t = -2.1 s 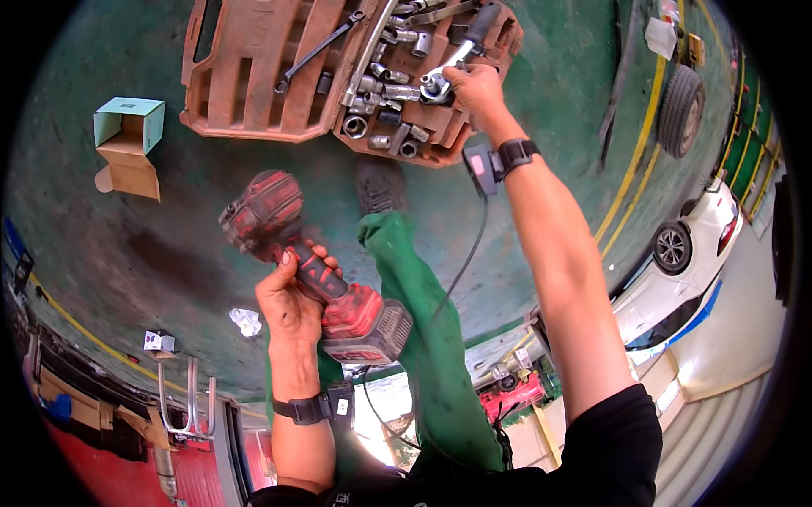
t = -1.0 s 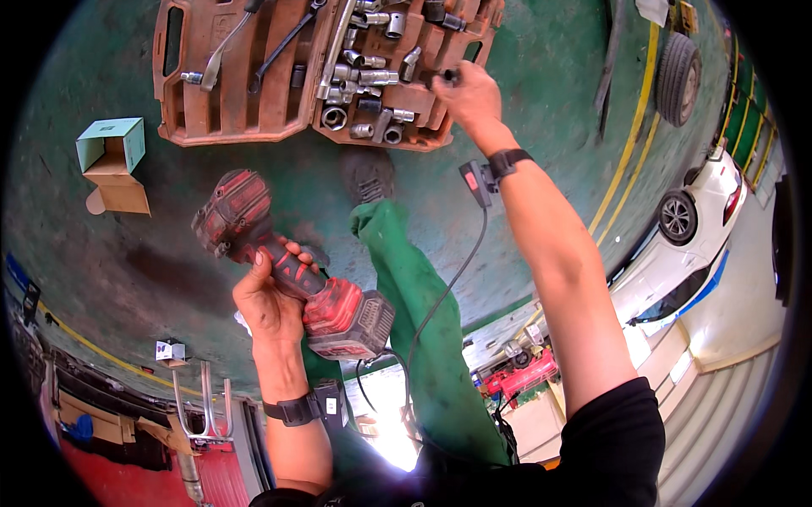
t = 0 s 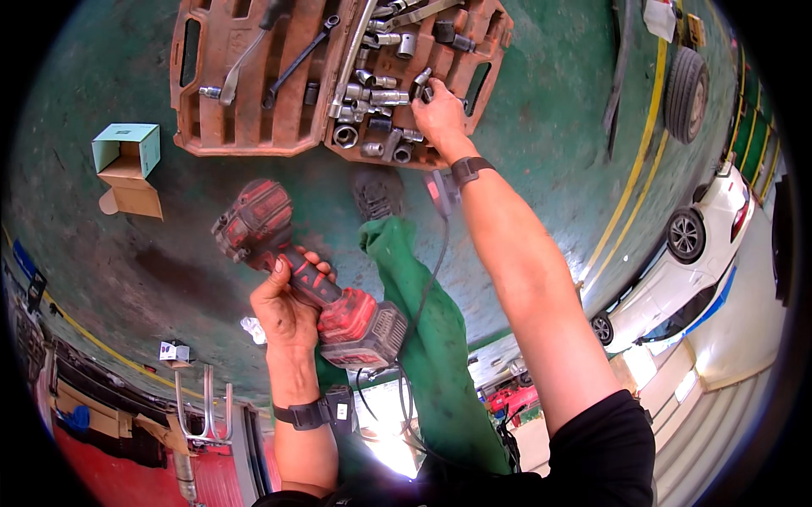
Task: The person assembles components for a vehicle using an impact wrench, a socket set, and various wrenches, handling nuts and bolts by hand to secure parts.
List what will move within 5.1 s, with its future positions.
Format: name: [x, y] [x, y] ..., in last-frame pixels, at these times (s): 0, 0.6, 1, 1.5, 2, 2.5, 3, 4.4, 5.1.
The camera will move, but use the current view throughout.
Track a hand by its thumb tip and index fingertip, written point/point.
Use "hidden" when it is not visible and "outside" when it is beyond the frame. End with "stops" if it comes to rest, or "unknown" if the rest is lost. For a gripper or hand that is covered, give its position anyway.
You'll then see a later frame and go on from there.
red cordless impact wrench: [304, 275] [295, 272] [293, 292] outside outside outside outside outside outside
steel socket extension bar: [425, 91] outside [417, 174] outside outside outside hidden hidden outside
dark impact socket: hidden hidden [369, 116] outside outside outside hidden hidden outside
left hand: [277, 258]/[298, 250] [273, 259]/[296, 249] [277, 290]/[297, 268] outside outside outside outside outside outside
right hand: [420, 98]/[432, 82] outside [389, 128]/[368, 130] outside outside outside outside outside outside

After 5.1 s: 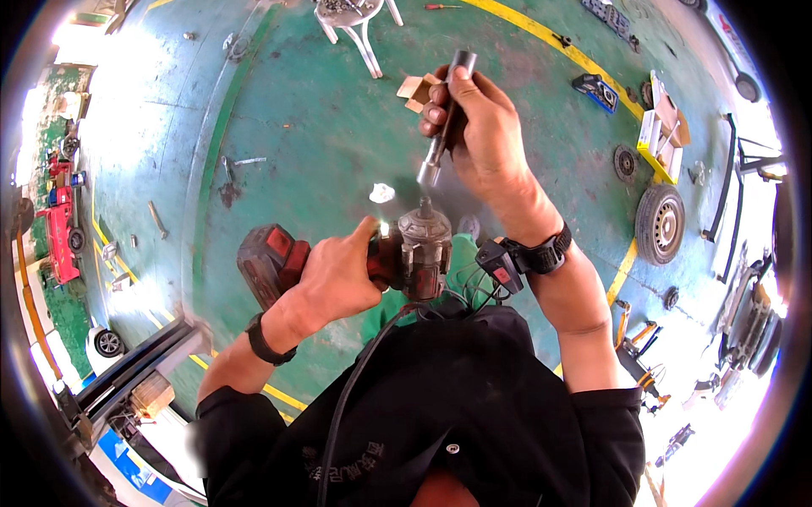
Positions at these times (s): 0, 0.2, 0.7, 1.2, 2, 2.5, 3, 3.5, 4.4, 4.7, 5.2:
red cordless impact wrench: [368, 260] [373, 272] [410, 258] [498, 181] [489, 208] [509, 198] [690, 63] outside hidden hidden hidden
steel socket extension bar: [440, 137] [438, 165] [425, 143] [342, 151] [368, 125] [372, 94] hidden hidden hidden hidden hidden
dark impact socket: [462, 66] [451, 98] [406, 72] [202, 172] [243, 94] [220, 52] hidden hidden hidden hidden hidden
left hand: [379, 277]/[373, 231] [385, 288]/[379, 242] [426, 287]/[417, 236] [477, 234]/[453, 144] [337, 29]/[368, 136] outside/[411, 102] unknown
right hand: [461, 68]/[443, 76] [449, 99]/[437, 113] [464, 145]/[426, 135] [457, 232]/[452, 176] [450, 238]/[447, 200] [452, 231]/[454, 169] [707, 61]/[628, 10] unknown

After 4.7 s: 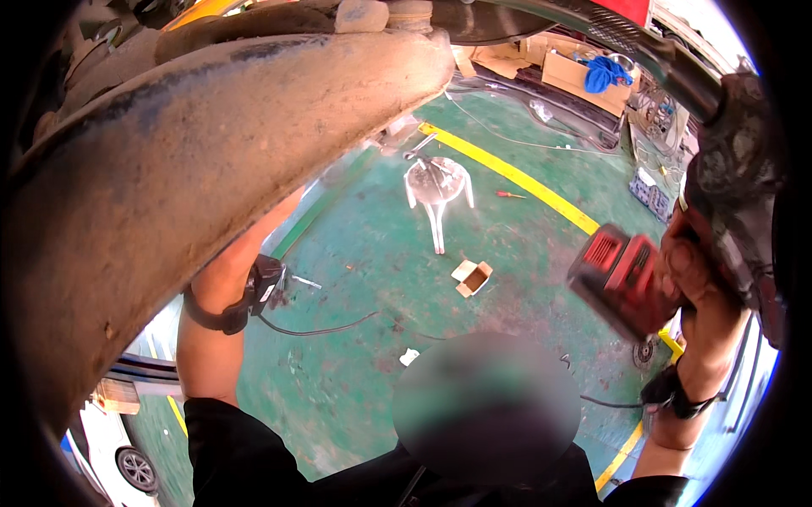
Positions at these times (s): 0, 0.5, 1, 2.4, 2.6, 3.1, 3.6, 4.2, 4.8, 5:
red cordless impact wrench: [691, 228] [681, 255] [691, 250] [628, 325] [614, 333] [533, 328] [513, 330] stops
steel socket extension bar: [615, 32] [618, 32] [620, 43] [655, 230] [623, 257] [526, 292] [513, 297] stops
dark impact socket: hidden hidden hidden [632, 185] [598, 221] [515, 283] [506, 288] [504, 273] hidden hidden
dark combination wrench: hidden hidden hidden [327, 297] [361, 340] [433, 349] [441, 317] [481, 328] [498, 273] [537, 207]
left hand: [303, 114]/[289, 158] [317, 115]/[315, 124] [320, 114]/[319, 143] [333, 283]/[339, 282] [368, 336]/[373, 335] [445, 347]/[443, 353] [448, 322]/[440, 322] [483, 337]/[477, 330] [374, 276]/[381, 262] [240, 173]/[266, 152]
right hand: [666, 251]/[673, 219] [664, 263]/[670, 239] [659, 261]/[665, 241] [644, 324]/[633, 308] [621, 327]/[612, 320] [537, 320]/[534, 320] [518, 321]/[516, 321] [485, 322]/[475, 326] [485, 267]/[481, 272] [509, 204]/[508, 187]

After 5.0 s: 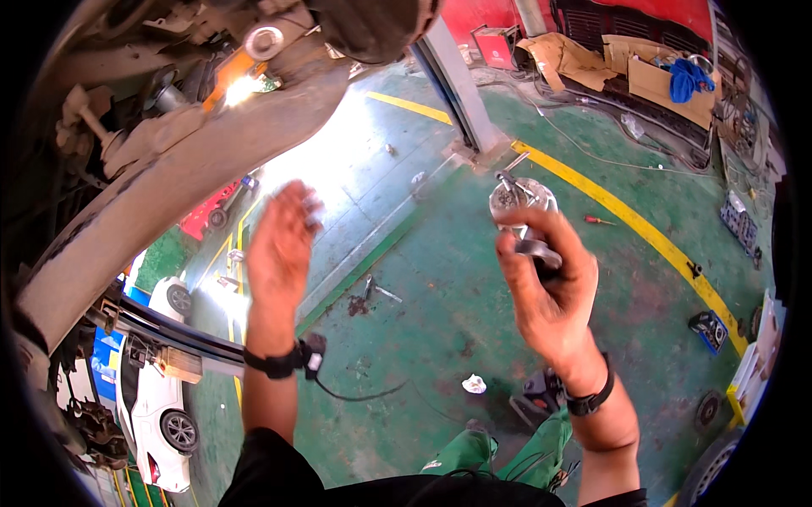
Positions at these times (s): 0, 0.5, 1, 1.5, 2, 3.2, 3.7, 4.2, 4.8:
dark combination wrench: [535, 251] [296, 160] [287, 165] [423, 243] [440, 213] hidden hidden hidden [590, 339]
left hand: [267, 208]/[294, 189] [217, 71]/[266, 44] [222, 67]/[274, 43] [245, 33]/[300, 13] [252, 31]/[308, 12] [468, 307]/[475, 308] [487, 308]/[488, 309] [378, 180]/[387, 186] [442, 225]/[458, 249]
right hand: [496, 247]/[498, 228] [299, 123]/[302, 49] [296, 130]/[296, 62] [402, 173]/[422, 182] [418, 158]/[461, 180] [218, 121]/[268, 96] unknown

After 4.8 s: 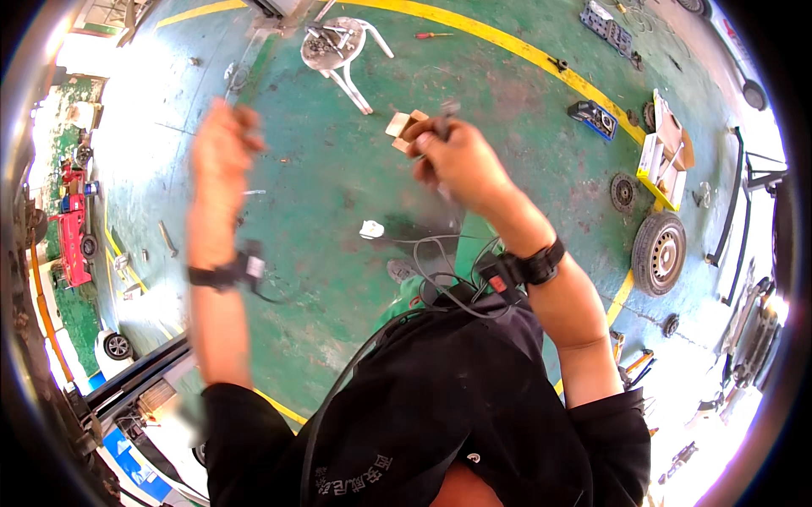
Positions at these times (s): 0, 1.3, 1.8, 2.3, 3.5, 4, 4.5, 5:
red cordless impact wrench: [455, 180] [455, 180] [468, 179] [460, 179] [391, 279] [410, 271] [430, 254] [404, 281]
steel socket extension bar: hidden hidden [476, 142] [458, 145] [398, 314] [386, 312] [431, 301] [446, 309]
dark impact socket: hidden hidden [455, 133] [434, 140] [370, 345] [360, 317] [396, 300] [408, 331]
dark combination wrench: [444, 142] [428, 260] [443, 250] [430, 261] [365, 275] [390, 270] [409, 266] [404, 287]
small open cardboard box with white sides: [407, 131] [407, 131] [407, 131] [407, 131] [407, 131] [407, 131] [387, 147] [336, 254]
left hand: [220, 98]/[249, 112] [425, 256]/[432, 255] [440, 248]/[448, 247] [427, 260]/[434, 257] [379, 283]/[380, 271] [385, 288]/[393, 277] [411, 275]/[420, 267] [412, 297]/[416, 286]
right hand: [428, 137]/[416, 137] [423, 141]/[425, 150] [470, 175]/[477, 182] [460, 180]/[463, 180] [414, 288]/[407, 281] [400, 192]/[405, 199] [407, 149]/[410, 150] [347, 242]/[352, 237]

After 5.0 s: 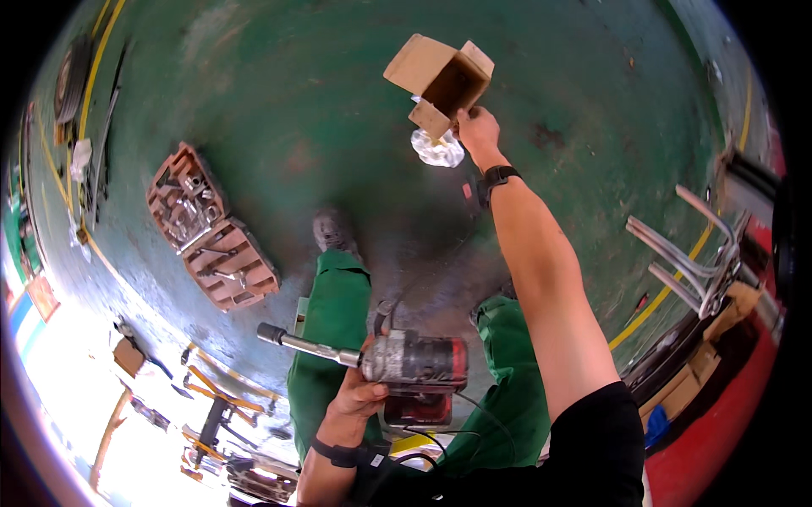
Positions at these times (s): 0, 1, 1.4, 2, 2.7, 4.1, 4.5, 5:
steel socket extension bar: [320, 350] [142, 468] hidden hidden hidden hidden hidden hidden
dark impact socket: [270, 333] [129, 454] hidden hidden hidden hidden hidden hidden
small open cardboard box with white sides: [443, 82] [387, 80] stops
right hand: [458, 110]/[463, 118] outside/[248, 503] unknown

